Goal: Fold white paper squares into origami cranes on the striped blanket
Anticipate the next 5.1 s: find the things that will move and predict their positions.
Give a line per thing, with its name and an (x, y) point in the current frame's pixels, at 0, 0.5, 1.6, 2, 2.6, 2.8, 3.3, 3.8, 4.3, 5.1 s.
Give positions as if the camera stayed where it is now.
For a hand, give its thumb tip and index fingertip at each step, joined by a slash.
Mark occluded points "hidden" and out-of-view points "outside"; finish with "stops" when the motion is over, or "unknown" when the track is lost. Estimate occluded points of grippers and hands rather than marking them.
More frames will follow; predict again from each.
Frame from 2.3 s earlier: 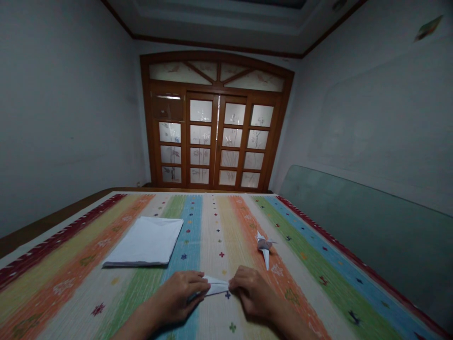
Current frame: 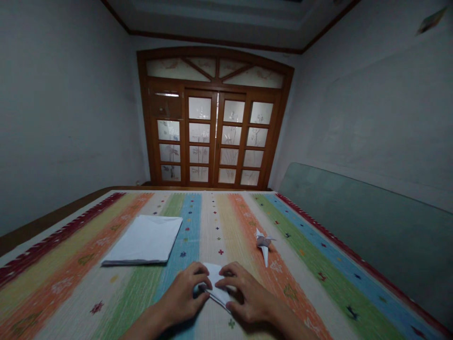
white paper origami crane: (215, 283) (215, 284) (215, 294) (214, 291) (219, 280) (217, 274) (216, 283) (216, 289) stops
left hand: (205, 296)/(212, 293) (210, 288)/(213, 289) (210, 289)/(216, 277) (206, 287)/(213, 259) (211, 275)/(214, 268) (207, 274)/(213, 270) (205, 280)/(209, 288) (205, 292)/(208, 293) (207, 286)/(209, 284) (207, 286)/(212, 272)
right hand: (229, 313)/(216, 288) (223, 310)/(215, 287) (223, 288)/(221, 279) (223, 286)/(221, 274) (228, 270)/(226, 269) (231, 271)/(227, 275) (231, 281)/(223, 282) (231, 289)/(220, 291) (224, 287)/(224, 286) (226, 284)/(223, 274)

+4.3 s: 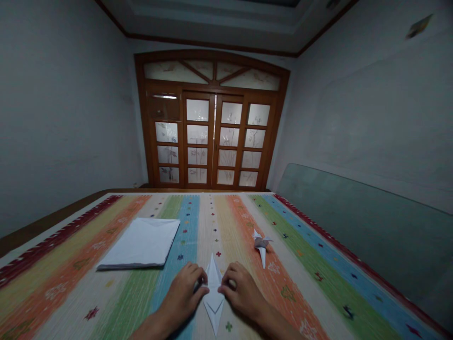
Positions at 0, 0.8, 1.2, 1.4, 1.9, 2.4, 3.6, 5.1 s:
left hand: (205, 289)/(207, 286) (205, 289)/(210, 275) (204, 288)/(211, 273) (203, 292)/(214, 285) (199, 297)/(212, 294) (205, 295)/(208, 296) (205, 292)/(212, 292) (201, 286)/(206, 287)
right hand: (222, 289)/(222, 289) (225, 286)/(221, 277) (226, 287)/(222, 285) (228, 289)/(222, 289) (229, 294)/(218, 294) (226, 296)/(218, 291) (219, 300)/(215, 296) (222, 287)/(215, 289)

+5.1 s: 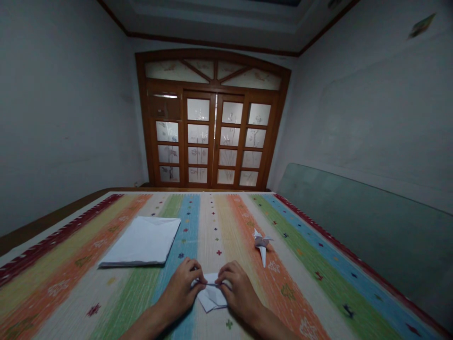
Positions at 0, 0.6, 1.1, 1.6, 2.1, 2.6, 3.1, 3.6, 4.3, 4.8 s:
white paper origami crane: (212, 292) (210, 292) (211, 292) (211, 293) (212, 294) (212, 292) (212, 292) (213, 289) (214, 278) (216, 283)
left hand: (201, 284)/(206, 286) (207, 288)/(209, 293) (203, 295)/(212, 297) (207, 295)/(210, 296) (206, 282)/(212, 283) (202, 290)/(211, 292) (204, 307)/(213, 292) (205, 307)/(214, 289) (204, 280)/(206, 264) (200, 289)/(205, 287)
right hand: (222, 286)/(215, 287) (214, 303)/(212, 296) (216, 313)/(213, 303) (220, 304)/(215, 304) (221, 284)/(216, 285) (225, 295)/(215, 293) (229, 310)/(215, 293) (227, 294)/(214, 289) (224, 279)/(220, 268) (230, 285)/(225, 265)

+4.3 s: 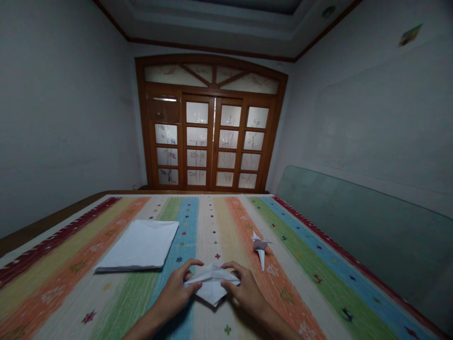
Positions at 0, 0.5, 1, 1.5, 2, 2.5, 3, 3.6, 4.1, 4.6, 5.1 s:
white paper origami crane: (212, 282) (215, 287) (212, 289) (211, 287) (210, 286) (210, 285) (211, 289) (213, 289) (215, 293) stops
left hand: (203, 284)/(204, 268) (198, 294)/(204, 292) (203, 308)/(207, 301) (204, 299)/(207, 300) (202, 293)/(206, 282) (202, 290)/(206, 279) (203, 289)/(208, 294) (208, 295)/(212, 299) (207, 291)/(215, 293) (206, 291)/(213, 294) (199, 290)/(205, 293)
right hand: (222, 283)/(219, 272) (229, 290)/(224, 268) (225, 312)/(217, 303) (219, 307)/(214, 305) (222, 293)/(214, 283) (222, 293)/(217, 287) (221, 293)/(210, 290) (221, 301)/(213, 289) (220, 291)/(216, 292) (223, 289)/(215, 291) (219, 298)/(214, 286)

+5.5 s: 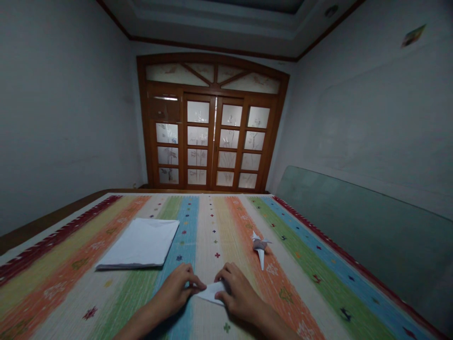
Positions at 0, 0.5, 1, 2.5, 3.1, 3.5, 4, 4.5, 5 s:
white paper origami crane: (212, 293) (213, 280) (213, 283) (211, 284) (212, 276) (211, 269) (210, 273) (210, 280) (211, 286)
left hand: (197, 290)/(204, 290) (204, 272)/(202, 259) (213, 282)/(201, 261) (211, 283)/(211, 277) (204, 286)/(211, 288) (209, 283)/(211, 282) (213, 285)/(210, 271) (212, 286)/(215, 287) (213, 288)/(213, 295)
right hand: (220, 297)/(215, 286) (219, 280)/(220, 282) (213, 276)/(220, 285) (211, 285)/(213, 277) (222, 283)/(216, 286) (222, 283)/(213, 284) (214, 281)/(215, 274) (213, 281)/(213, 285) (214, 286)/(212, 290)

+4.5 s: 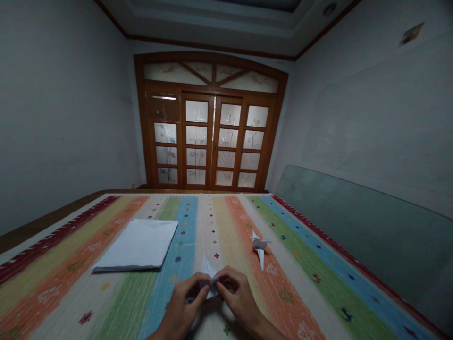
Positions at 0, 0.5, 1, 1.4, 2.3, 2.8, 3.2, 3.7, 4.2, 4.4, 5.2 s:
white paper origami crane: (210, 280) (210, 287) (211, 289) (210, 285) (210, 288) (208, 284) (206, 286) (206, 288) (208, 293) (208, 294) (211, 301)
left hand: (211, 287)/(214, 288) (212, 289)/(213, 296) (208, 297)/(212, 303) (208, 293)/(216, 294) (208, 302)/(214, 299) (213, 297)/(210, 284) (212, 290)/(202, 270) (213, 298)/(200, 281) (218, 303)/(204, 285) (217, 307)/(209, 291) (219, 316)/(211, 292)
right hand: (212, 282)/(212, 286) (213, 287)/(212, 291) (217, 294)/(217, 298) (215, 291)/(217, 298) (216, 296)/(215, 297) (214, 294)/(215, 293) (219, 301)/(215, 294) (219, 293)/(212, 292) (212, 295)/(212, 300) (211, 301)/(212, 301) (212, 306)/(217, 301)

